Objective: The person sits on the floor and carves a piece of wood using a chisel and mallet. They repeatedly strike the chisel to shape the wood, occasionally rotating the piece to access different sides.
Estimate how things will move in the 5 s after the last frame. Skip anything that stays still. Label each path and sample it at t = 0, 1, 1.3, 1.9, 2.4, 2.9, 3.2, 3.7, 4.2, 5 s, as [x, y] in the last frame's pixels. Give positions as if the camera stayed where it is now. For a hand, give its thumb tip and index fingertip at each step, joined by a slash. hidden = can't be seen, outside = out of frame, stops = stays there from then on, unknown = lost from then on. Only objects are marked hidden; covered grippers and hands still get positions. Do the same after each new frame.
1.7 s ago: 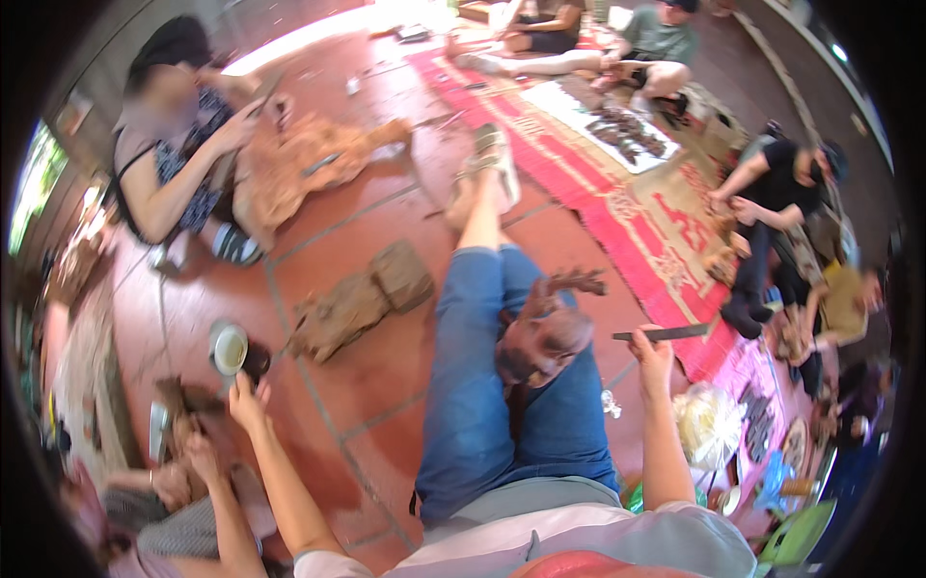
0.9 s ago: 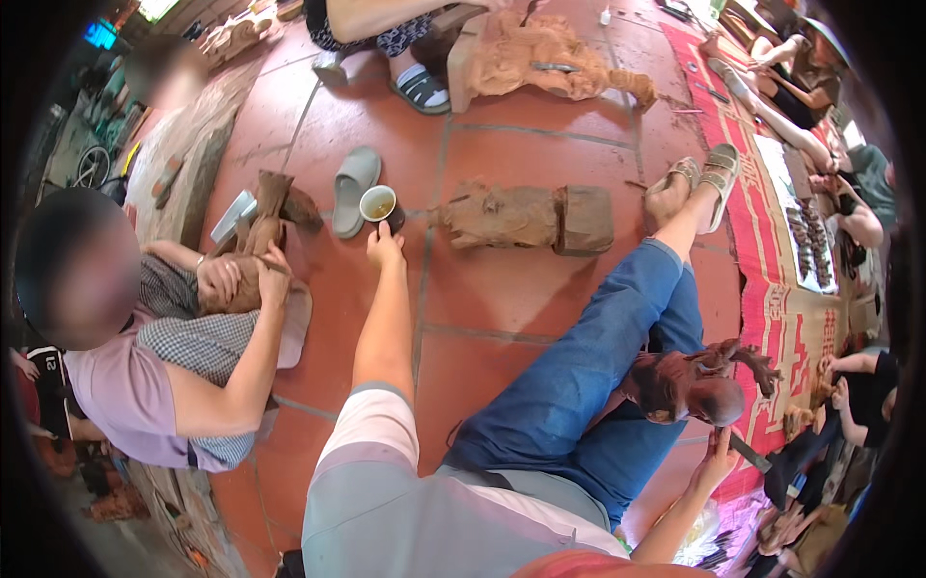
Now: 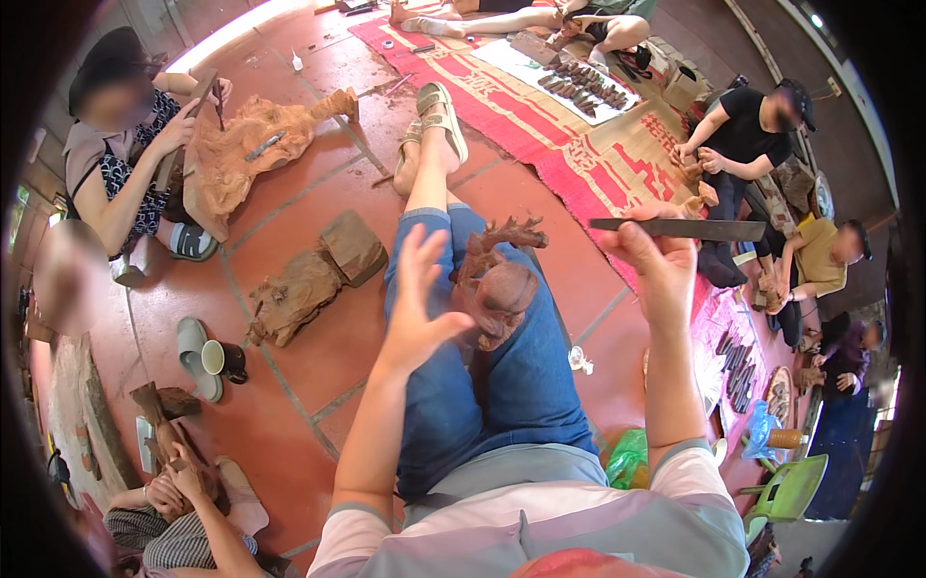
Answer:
flat metal chisel: [677, 228] [603, 216] [589, 188] [545, 176] [521, 170] [553, 172] [587, 176] [579, 164] [597, 158] [603, 254]
left hand: [465, 320]/[412, 229] [533, 298]/[448, 260] [532, 297]/[451, 257] [488, 288]/[437, 234] [489, 291]/[437, 235] [499, 292]/[449, 240] [515, 296]/[459, 245] unknown
right hand: [627, 226]/[633, 215] [520, 233]/[524, 226] [515, 221]/[517, 212] [500, 213]/[513, 206] [491, 205]/[503, 202] [503, 208]/[512, 201] [517, 205]/[531, 206] [515, 206]/[523, 202] [518, 199]/[534, 198] [524, 231]/[536, 234]

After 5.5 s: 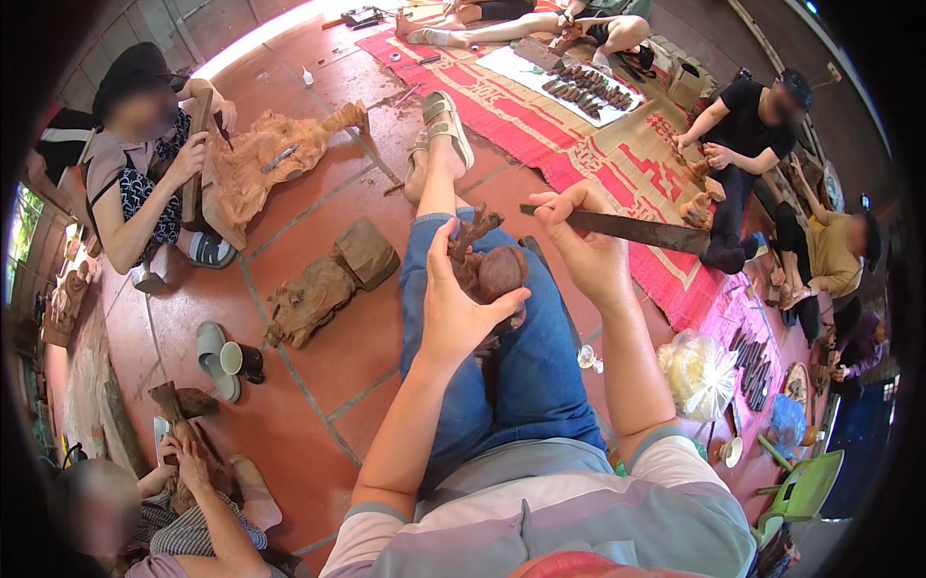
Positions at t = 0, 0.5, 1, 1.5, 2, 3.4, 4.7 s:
flat metal chisel: [619, 227] [628, 216] [616, 221] [618, 213] [604, 220] [601, 206] [583, 160]
right hand: [532, 217]/[541, 218] [544, 204]/[549, 206] [534, 206]/[545, 212] [539, 206]/[551, 213] [526, 212]/[547, 221] [519, 212]/[543, 218] [512, 201]/[536, 196]

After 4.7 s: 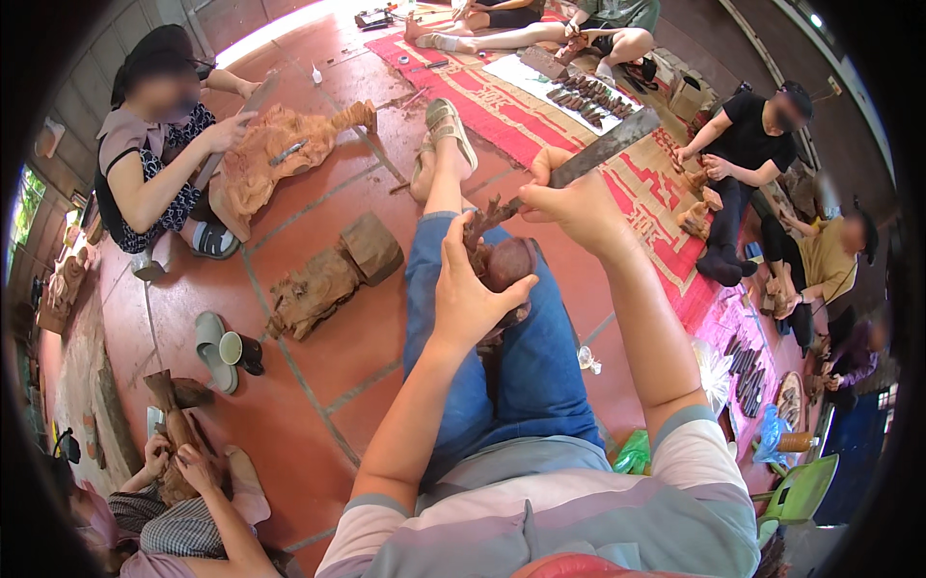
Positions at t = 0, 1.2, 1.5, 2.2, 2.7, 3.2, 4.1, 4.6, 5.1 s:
flat metal chisel: [590, 159] [565, 157] [565, 131] [557, 121] [551, 137] [555, 128] [588, 169] [612, 206] [611, 221]
right hand: [522, 196]/[545, 191] [514, 195]/[533, 191] [511, 188]/[528, 185] [510, 189]/[530, 179] [506, 191]/[522, 184] [511, 192]/[527, 184] [519, 194]/[547, 191] [524, 209]/[552, 214] [531, 209]/[563, 221]

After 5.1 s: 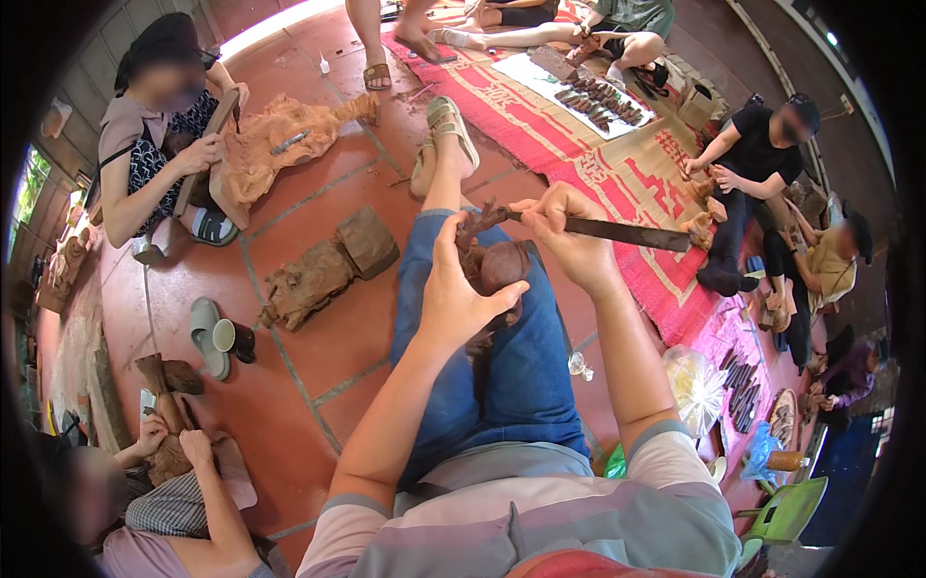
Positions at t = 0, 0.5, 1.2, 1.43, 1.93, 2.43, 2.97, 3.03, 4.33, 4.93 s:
flat metal chisel: [608, 230] [588, 158] [530, 172] [582, 164] [532, 161] [501, 160] [485, 155] [470, 167] [535, 113] [550, 125]
left hand: [519, 289]/[457, 215] [512, 296]/[462, 226] [512, 295]/[470, 235] [511, 294]/[470, 236] [510, 292]/[472, 235] [514, 292]/[464, 239] [521, 289]/[461, 255] [522, 289]/[462, 254] [472, 241]/[467, 217] [468, 244]/[453, 217]
right hand: [526, 214]/[558, 228] [512, 195]/[519, 189] [490, 205]/[498, 197] [506, 199]/[511, 191] [492, 206]/[493, 194] [480, 205]/[479, 196] [462, 206]/[459, 193] [460, 210]/[457, 198] [485, 174]/[483, 159] [486, 190]/[480, 181]

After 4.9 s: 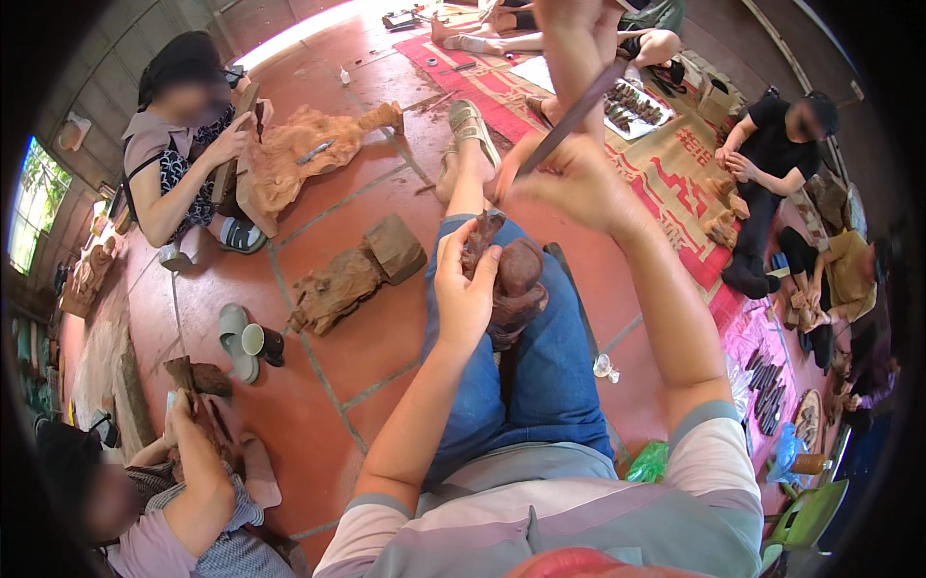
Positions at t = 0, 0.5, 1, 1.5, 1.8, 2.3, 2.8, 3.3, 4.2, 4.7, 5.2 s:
flat metal chisel: [564, 126] [576, 168] [559, 132] [510, 134] [498, 125] [480, 115] [479, 103] [631, 234] [611, 344] [586, 235] [502, 239]
left hand: [492, 246]/[477, 220] [492, 248]/[476, 224] [492, 247]/[481, 227] [493, 243]/[482, 223] [493, 244]/[482, 223] [492, 243]/[480, 221] [490, 243]/[479, 222] [455, 241]/[450, 218] [446, 312]/[445, 291] [496, 273]/[488, 247] [509, 270]/[498, 248]
right hand: [506, 192]/[500, 184] [518, 207]/[521, 187] [508, 186]/[512, 182] [492, 189]/[498, 177] [487, 183]/[491, 174] [484, 176]/[489, 166] [484, 174]/[485, 162] [586, 240]/[590, 233] [580, 340]/[582, 332] [521, 262]/[517, 248] [487, 263]/[470, 246]

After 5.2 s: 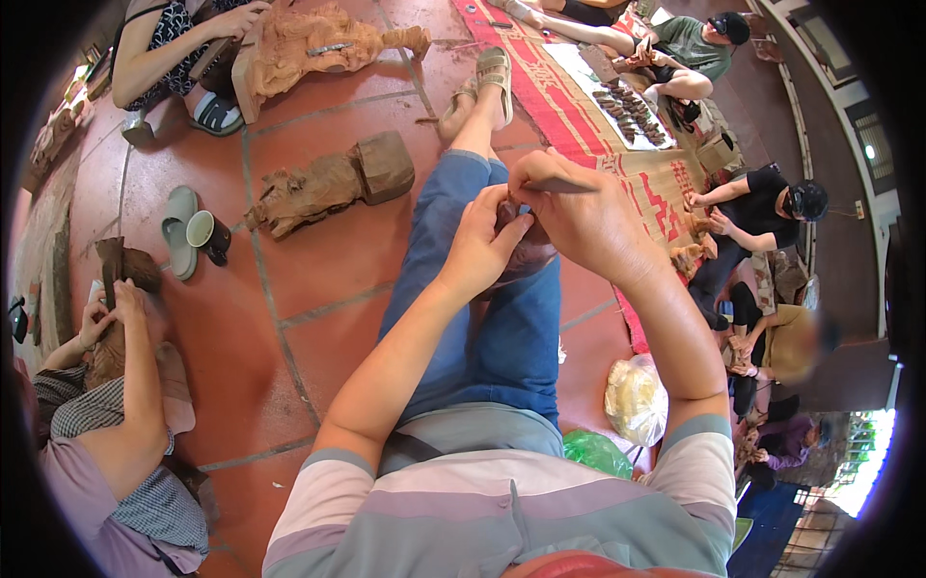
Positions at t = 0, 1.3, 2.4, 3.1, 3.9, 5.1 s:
flat metal chisel: [557, 184] [539, 131] [639, 325] [569, 307] [604, 312] [602, 296]
dark carved wooden figurine: [524, 238] [529, 223] stops
left hand: [527, 219]/[520, 194] [528, 218]/[523, 193] [461, 280]/[469, 268] [493, 332]/[488, 278] [523, 264]/[497, 205] [525, 267]/[505, 209]
right hand: [530, 202]/[524, 178] [520, 167]/[520, 143] [613, 305]/[618, 302] [535, 283]/[548, 279] [567, 288]/[579, 290] [556, 269]/[564, 262]

